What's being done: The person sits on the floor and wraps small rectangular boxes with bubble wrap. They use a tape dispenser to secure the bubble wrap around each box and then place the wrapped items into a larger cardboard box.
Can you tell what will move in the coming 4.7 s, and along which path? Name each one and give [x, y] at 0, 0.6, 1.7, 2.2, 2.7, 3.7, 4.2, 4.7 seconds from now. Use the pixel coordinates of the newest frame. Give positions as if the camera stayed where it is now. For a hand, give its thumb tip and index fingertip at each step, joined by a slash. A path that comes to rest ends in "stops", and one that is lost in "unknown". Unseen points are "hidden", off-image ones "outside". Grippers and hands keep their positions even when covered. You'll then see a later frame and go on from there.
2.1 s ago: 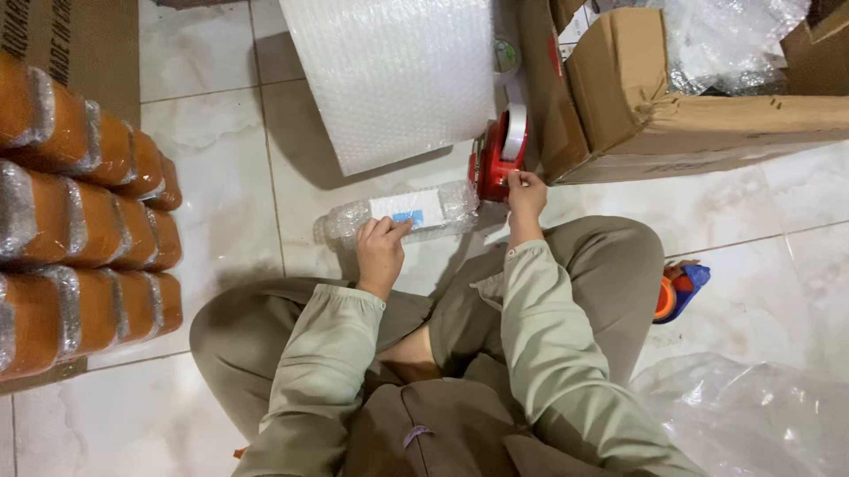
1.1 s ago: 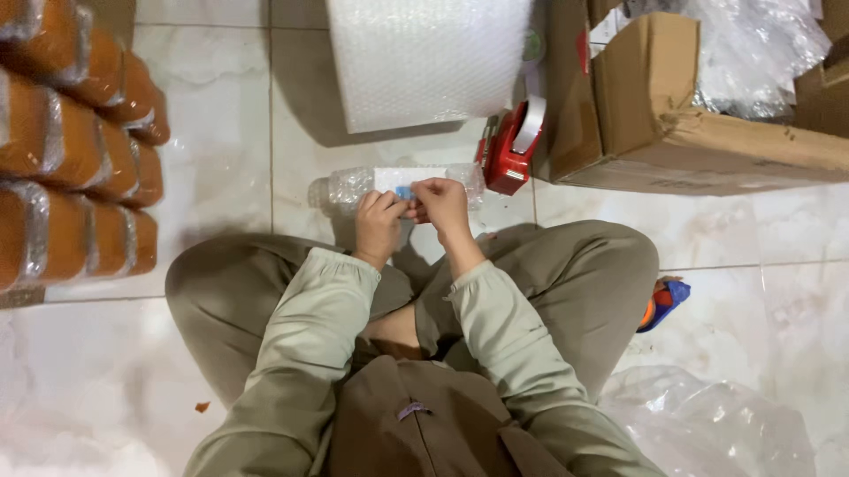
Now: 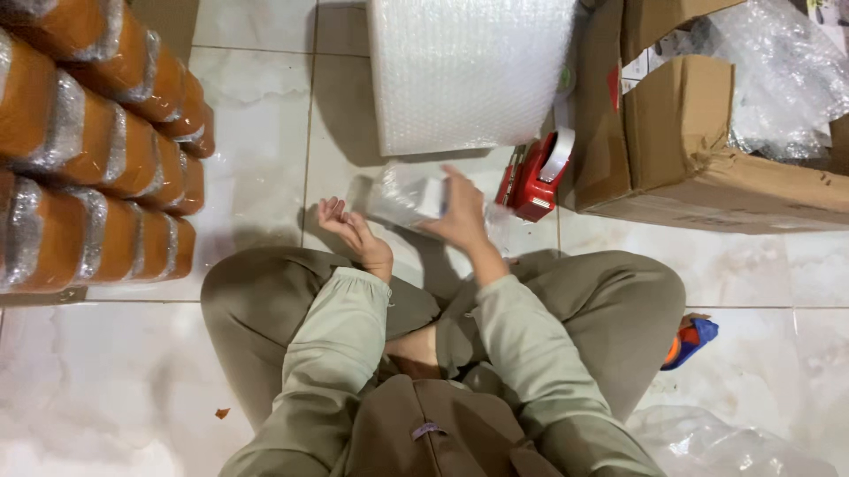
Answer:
small box in bubble wrap: [422, 199] [429, 199] [435, 206] [432, 205] [431, 207] [440, 223] stops
left hand: [355, 211]/[327, 200] [433, 220]/[401, 183] [431, 211]/[423, 196] [424, 212]/[419, 194] [424, 213]/[421, 194] [429, 215]/[427, 227] [433, 235]/[446, 220] [433, 233]/[449, 229]
right hand: [418, 230]/[443, 165] [448, 213]/[452, 170] [442, 209]/[464, 197] [436, 212]/[456, 194] [436, 211]/[452, 195] [459, 212]/[458, 210] [514, 181]/[512, 182] [545, 204]/[548, 206]

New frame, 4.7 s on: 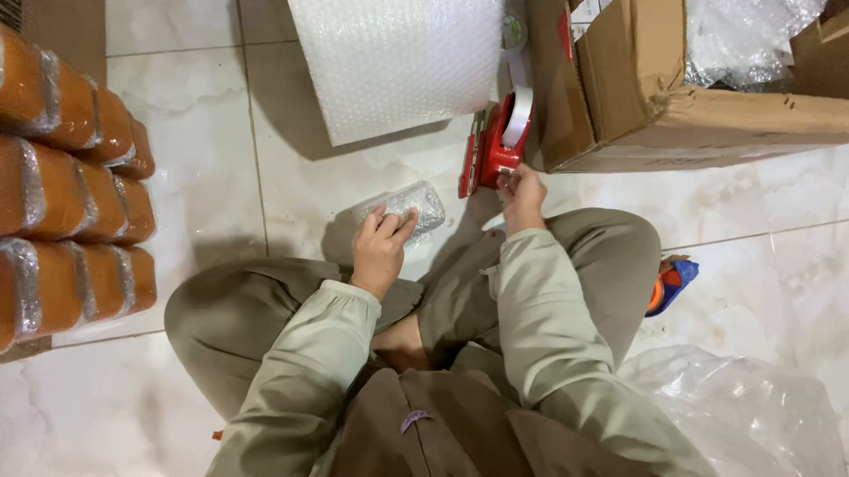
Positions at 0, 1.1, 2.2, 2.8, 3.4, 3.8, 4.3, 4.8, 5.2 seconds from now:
small box in bubble wrap: [407, 215] [402, 214] [426, 228] [418, 229] [402, 193] [400, 190] [404, 208] [417, 212] [422, 214]
left hand: [398, 224]/[414, 217] [396, 223]/[396, 228] [410, 259]/[390, 191] [405, 255]/[383, 187] [404, 226]/[359, 200] [394, 217]/[375, 189] [404, 217]/[395, 215] [414, 217]/[414, 201] [412, 211]/[423, 197]
right hand: [513, 172]/[516, 173] [410, 221]/[433, 221] [431, 223]/[437, 161] [421, 246]/[416, 218] [459, 223]/[451, 173] [421, 212]/[428, 166] [409, 208]/[422, 205] [423, 206]/[424, 185] [438, 197]/[440, 203]

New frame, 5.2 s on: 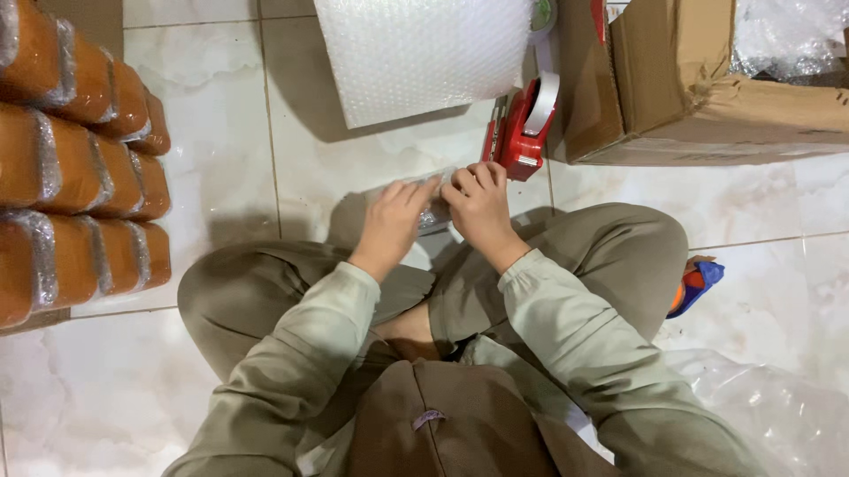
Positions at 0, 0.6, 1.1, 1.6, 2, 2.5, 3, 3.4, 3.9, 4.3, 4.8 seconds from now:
small box in bubble wrap: [432, 205] [433, 214] [432, 212] [431, 213] [432, 210] [428, 211] [426, 216] [435, 229] [437, 227] [431, 214] [356, 188]
blue and orange tape gun: [694, 286] [694, 286] [694, 286] [694, 286] [694, 286] [694, 286] [696, 287] [732, 266] [474, 251] [477, 226] [424, 213]
left hand: [422, 202]/[434, 188] [425, 221]/[446, 222] [422, 223]/[440, 219] [420, 218]/[440, 218] [430, 220]/[436, 230] [430, 216]/[432, 216] [405, 199]/[414, 192] [419, 208]/[433, 211] [432, 215]/[438, 208] [452, 256]/[462, 179] [350, 212]/[351, 147]
right hand: [450, 188]/[451, 195] [547, 158]/[544, 155] [535, 145]/[530, 152] [503, 186]/[501, 188] [433, 206]/[440, 212] [442, 226]/[461, 223] [689, 268]/[740, 284] [726, 282]/[762, 287] [482, 288]/[465, 240] [495, 266]/[472, 210] [444, 248]/[415, 200]

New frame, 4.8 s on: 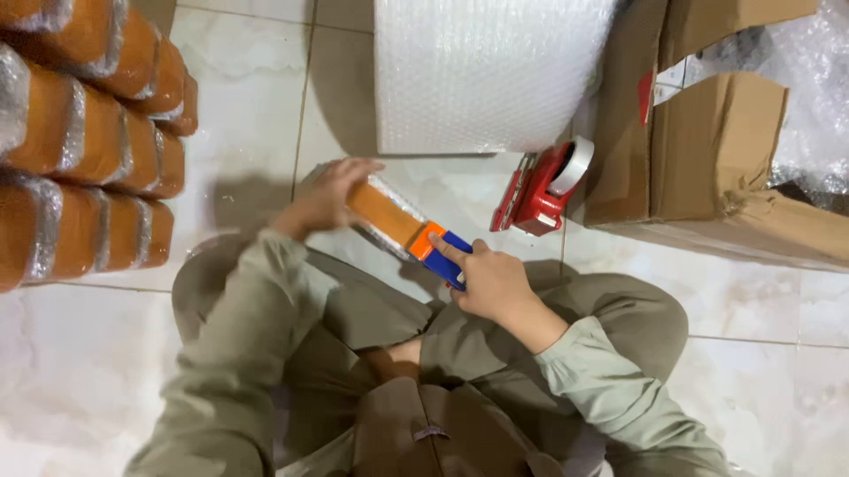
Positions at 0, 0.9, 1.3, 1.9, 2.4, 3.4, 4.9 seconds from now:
small box in bubble wrap: [378, 212] [376, 225] [369, 207] [345, 191] [361, 210] [327, 218] [173, 302]
blue and orange tape gun: [443, 254] [432, 256] [419, 245] [419, 243] [425, 266] [716, 299] hidden
left hand: [367, 234]/[382, 171] [365, 253]/[401, 207] [372, 241]/[392, 195] [378, 240]/[398, 208] [350, 221]/[360, 176] [366, 228]/[316, 181] [179, 358]/[93, 332]
right hand: [456, 294]/[437, 239] [446, 298]/[423, 243] [431, 284]/[417, 226] [431, 278]/[415, 228] [438, 303]/[421, 254] [700, 311]/[746, 275] [280, 446]/[321, 292]

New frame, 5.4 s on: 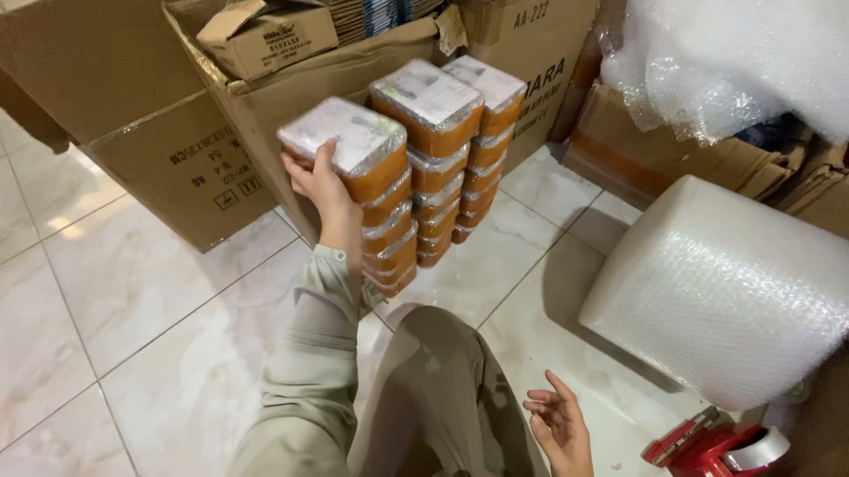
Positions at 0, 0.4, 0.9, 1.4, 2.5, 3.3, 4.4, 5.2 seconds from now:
small box in bubble wrap: [344, 146] [354, 139] [368, 142] [368, 142] hidden hidden hidden hidden
large bubble wrap roll: [716, 291] [716, 291] [716, 291] [716, 291] [730, 275] [717, 238] [686, 250] [686, 250]
left hand: [330, 140]/[282, 156] [340, 138]/[286, 138] [360, 174]/[315, 155] [585, 370]/[584, 341] [595, 375]/[601, 372] [552, 442]/[552, 446] [603, 465]/outside outside
right hand: [536, 411]/[548, 375] [535, 421]/[542, 389] [593, 463]/[596, 426] [667, 409]/[695, 411] [663, 377]/[682, 367] [664, 266]/[708, 229] outside outside

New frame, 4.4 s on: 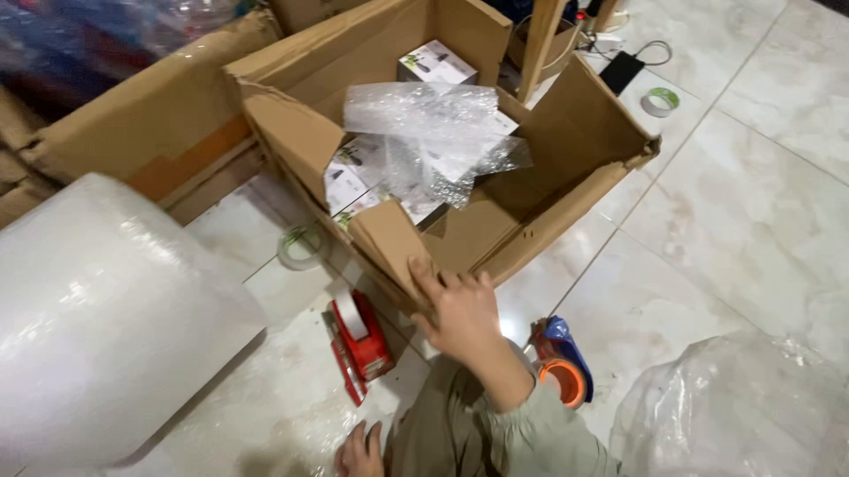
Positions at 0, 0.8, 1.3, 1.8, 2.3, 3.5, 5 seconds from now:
loose bubble wrap sheets: [427, 133] [423, 124] [418, 113] [403, 122] [448, 115] [474, 217] [474, 217]
white and dark product box: hidden hidden hidden hidden [423, 154] [439, 156] [256, 440]
left hand: [366, 436]/[377, 422] [386, 441]/[386, 431] unknown
right hand: [411, 318]/[412, 259] [423, 206]/[408, 187] [436, 144]/[437, 85] [430, 177]/[432, 128] [467, 123]/[455, 98] [442, 190]/[462, 153] [267, 468]/[284, 398]

